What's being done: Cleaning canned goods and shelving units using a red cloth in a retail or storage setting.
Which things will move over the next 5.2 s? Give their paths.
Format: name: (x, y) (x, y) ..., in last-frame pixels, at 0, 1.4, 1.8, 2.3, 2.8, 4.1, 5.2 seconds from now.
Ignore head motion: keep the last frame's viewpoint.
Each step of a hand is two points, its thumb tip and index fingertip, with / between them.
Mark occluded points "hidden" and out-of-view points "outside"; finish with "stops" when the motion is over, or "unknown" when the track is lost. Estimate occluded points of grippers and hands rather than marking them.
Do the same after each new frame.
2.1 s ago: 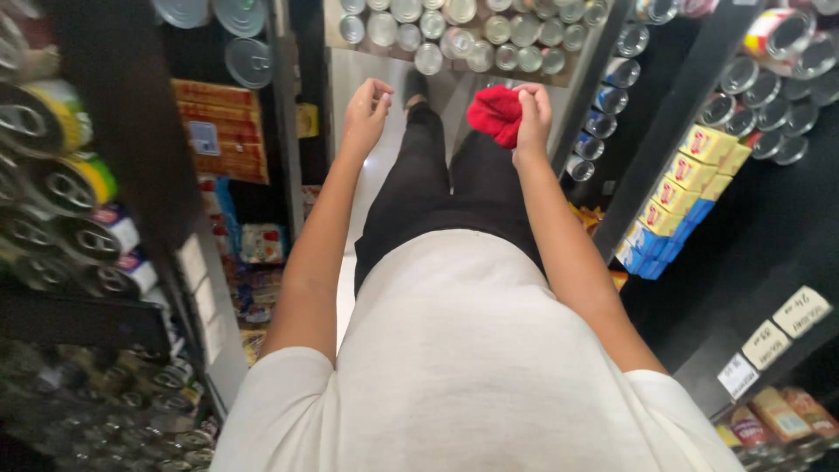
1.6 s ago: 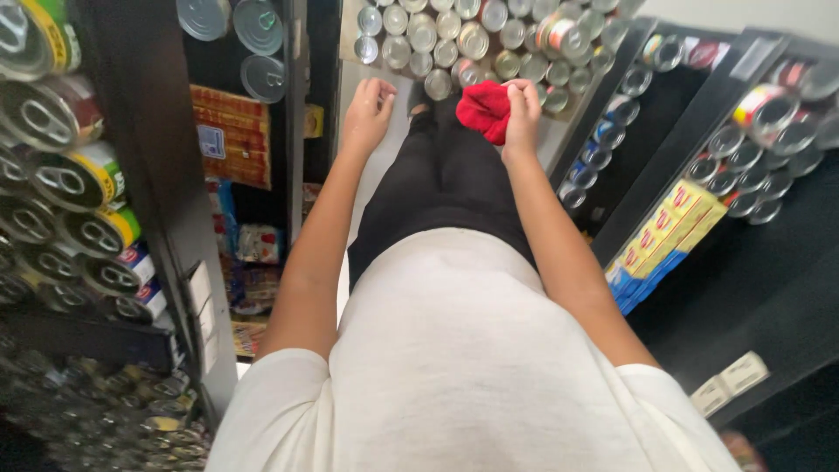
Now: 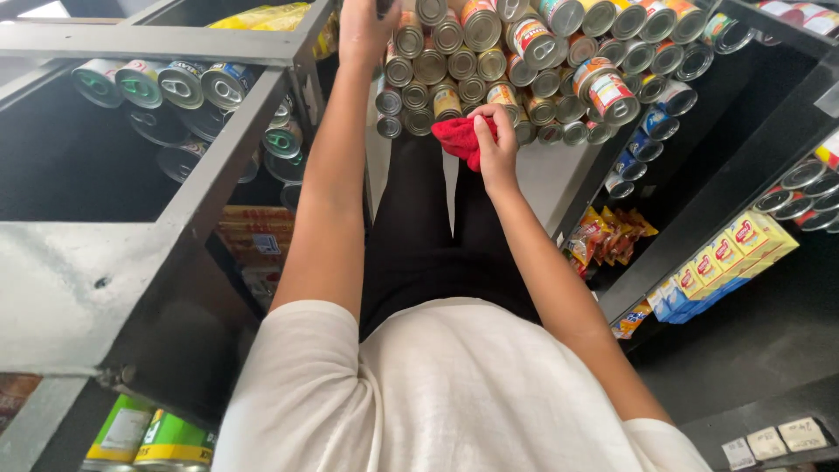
red cloth: (460, 138) (554, 179) (566, 184) (574, 181) (531, 190) (601, 317) (611, 424)
pink and purple Bingo can: hidden (598, 147) (606, 151) (618, 145) (572, 141) (543, 296) (578, 385)
right hand: (479, 122)/(472, 118) (577, 166)/(611, 147) (589, 172)/(620, 152) (599, 166)/(628, 145) (560, 168)/(570, 145) (610, 319)/(618, 308) (628, 433)/(614, 419)

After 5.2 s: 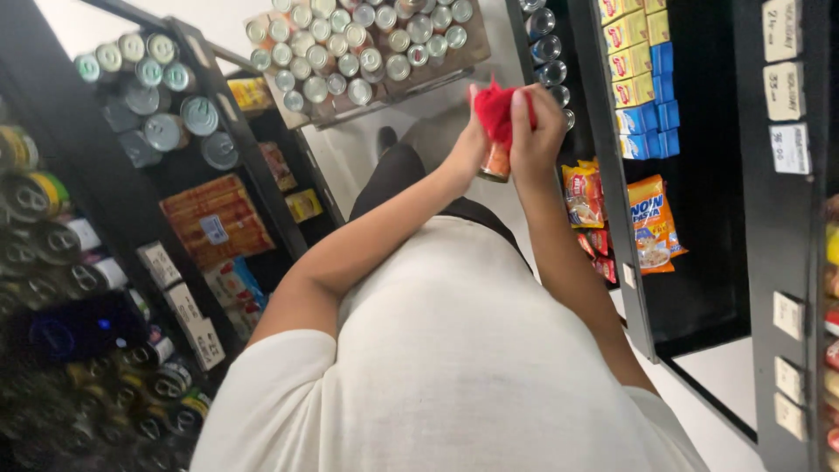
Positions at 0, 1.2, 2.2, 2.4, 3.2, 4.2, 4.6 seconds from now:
red cloth: (496, 110) outside outside outside outside outside outside
pink and purple Bingo can: (496, 157) outside outside outside outside outside outside
left hand: (474, 97)/(503, 118) outside outside outside outside outside outside
right hand: (515, 101)/(500, 107) outside outside outside outside outside outside

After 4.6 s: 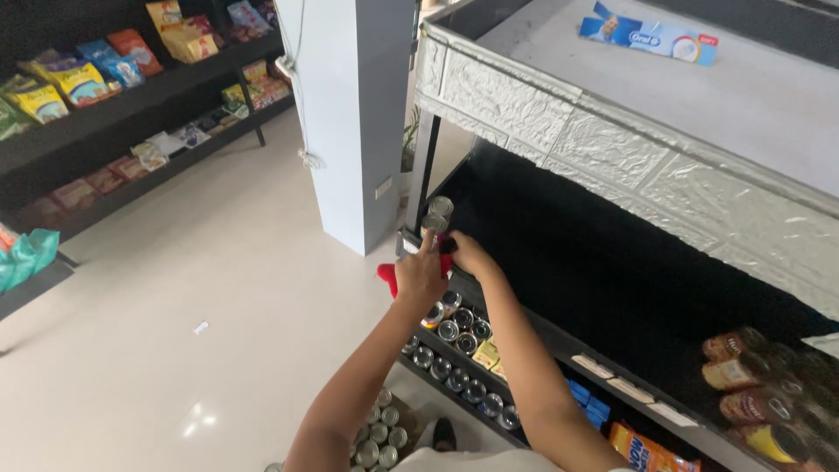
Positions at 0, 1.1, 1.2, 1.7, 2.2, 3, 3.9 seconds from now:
red cloth: (397, 273) (429, 266) (435, 278) (371, 407) (398, 404) outside outside
left hand: (442, 277)/(434, 240) (452, 275)/(439, 241) (445, 279)/(435, 251) (345, 400)/(347, 392) outside outside outside
right hand: (455, 254)/(449, 235) (441, 246)/(443, 246) (443, 240)/(449, 242) (348, 402)/(358, 389) (396, 409)/(384, 396) (277, 440)/(224, 455) outside

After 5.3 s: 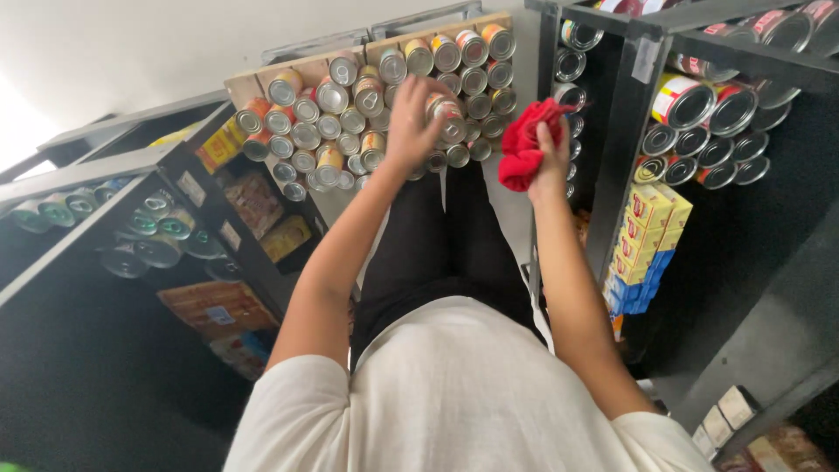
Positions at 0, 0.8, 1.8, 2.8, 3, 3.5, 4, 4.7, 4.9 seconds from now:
red cloth: (527, 144) (524, 189) (502, 189) (479, 264) (530, 269) (493, 291) (501, 311) (459, 356) (532, 281)
orange can with red and white stripes: (480, 149) (480, 149) (500, 154) (474, 222) (472, 229) (474, 275) (477, 333) (436, 297) (468, 299)
left hand: (447, 108)/(447, 95) (448, 141)/(462, 99) (454, 214)/(452, 196) (480, 203)/(479, 197) (470, 214)/(478, 210) (488, 298)/(491, 281) (462, 306)/(487, 316) (437, 299)/(451, 278) (454, 312)/(443, 271)
right hand: (538, 126)/(548, 109) (532, 173)/(543, 165) (499, 174)/(502, 143) (473, 249)/(484, 230) (533, 267)/(545, 243) (508, 288)/(500, 275) (529, 309)/(517, 303) (454, 362)/(464, 330) (541, 284)/(546, 258)

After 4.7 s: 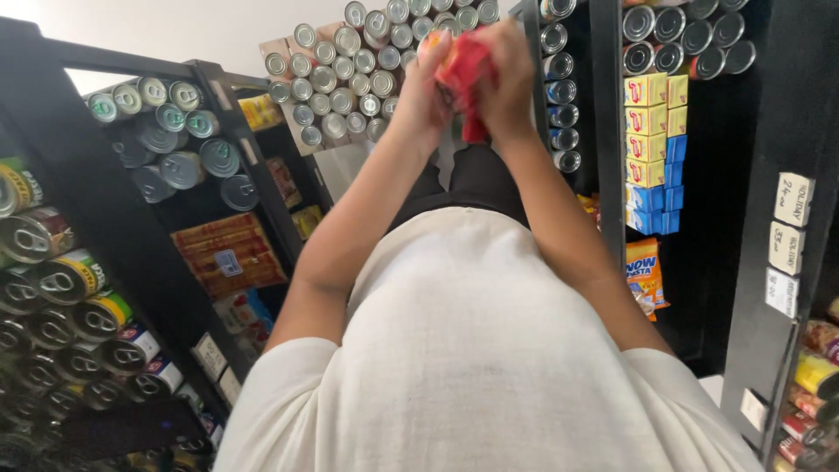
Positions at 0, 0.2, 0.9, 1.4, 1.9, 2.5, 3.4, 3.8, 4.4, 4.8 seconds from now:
red cloth: (467, 76) (534, 40) (721, 75) (777, 79) outside outside (565, 34) (532, 69) (503, 124) (458, 124)
orange can with red and white stripes: (442, 59) (475, 73) (646, 66) outside outside outside outside hidden hidden hidden
left hand: (442, 43)/(456, 47) (460, 64)/(449, 64) (640, 111)/(648, 52) outside outside outside (468, 35)/(466, 23) (401, 132)/(396, 136) (435, 154)/(430, 155) (425, 166)/(420, 166)
right hand: (461, 62)/(469, 42) (542, 28)/(544, 8) (727, 72)/(736, 35) (754, 68)/(838, 29) outside outside (606, 2)/outside (559, 22)/(528, 37) (498, 107)/(502, 78) (449, 117)/(447, 80)

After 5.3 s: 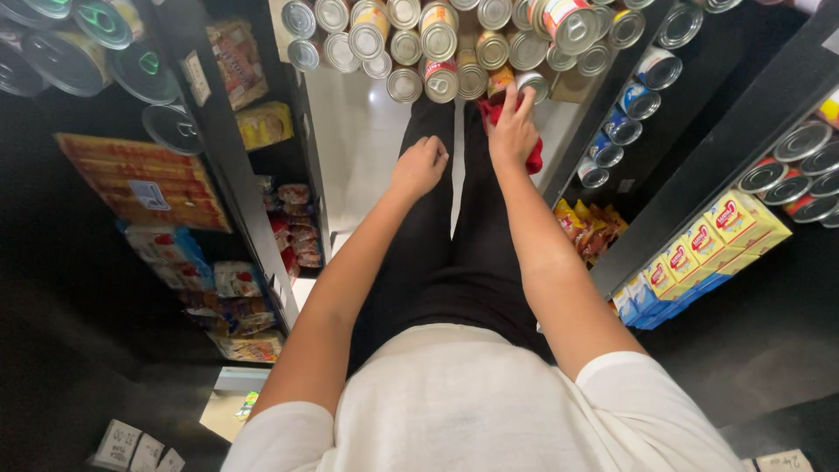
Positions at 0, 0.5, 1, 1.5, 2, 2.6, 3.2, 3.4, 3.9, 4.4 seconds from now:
red cloth: (514, 134) (504, 175) (594, 275) (621, 437) outside outside outside outside outside outside
orange can with red and white stripes: (501, 85) (493, 124) (523, 230) (537, 330) (498, 394) (477, 423) (573, 391) (571, 347) (523, 353) (742, 456)
left hand: (443, 158)/(439, 156) (490, 136)/(480, 141) (543, 282)/(572, 242) (545, 394)/(586, 389) outside/(520, 456) outside outside outside/(601, 464) outside/(611, 461) outside
right hand: (499, 118)/(513, 83) (489, 161)/(509, 144) (610, 275)/(630, 261) (653, 441)/(644, 426) outside outside outside outside outside outside

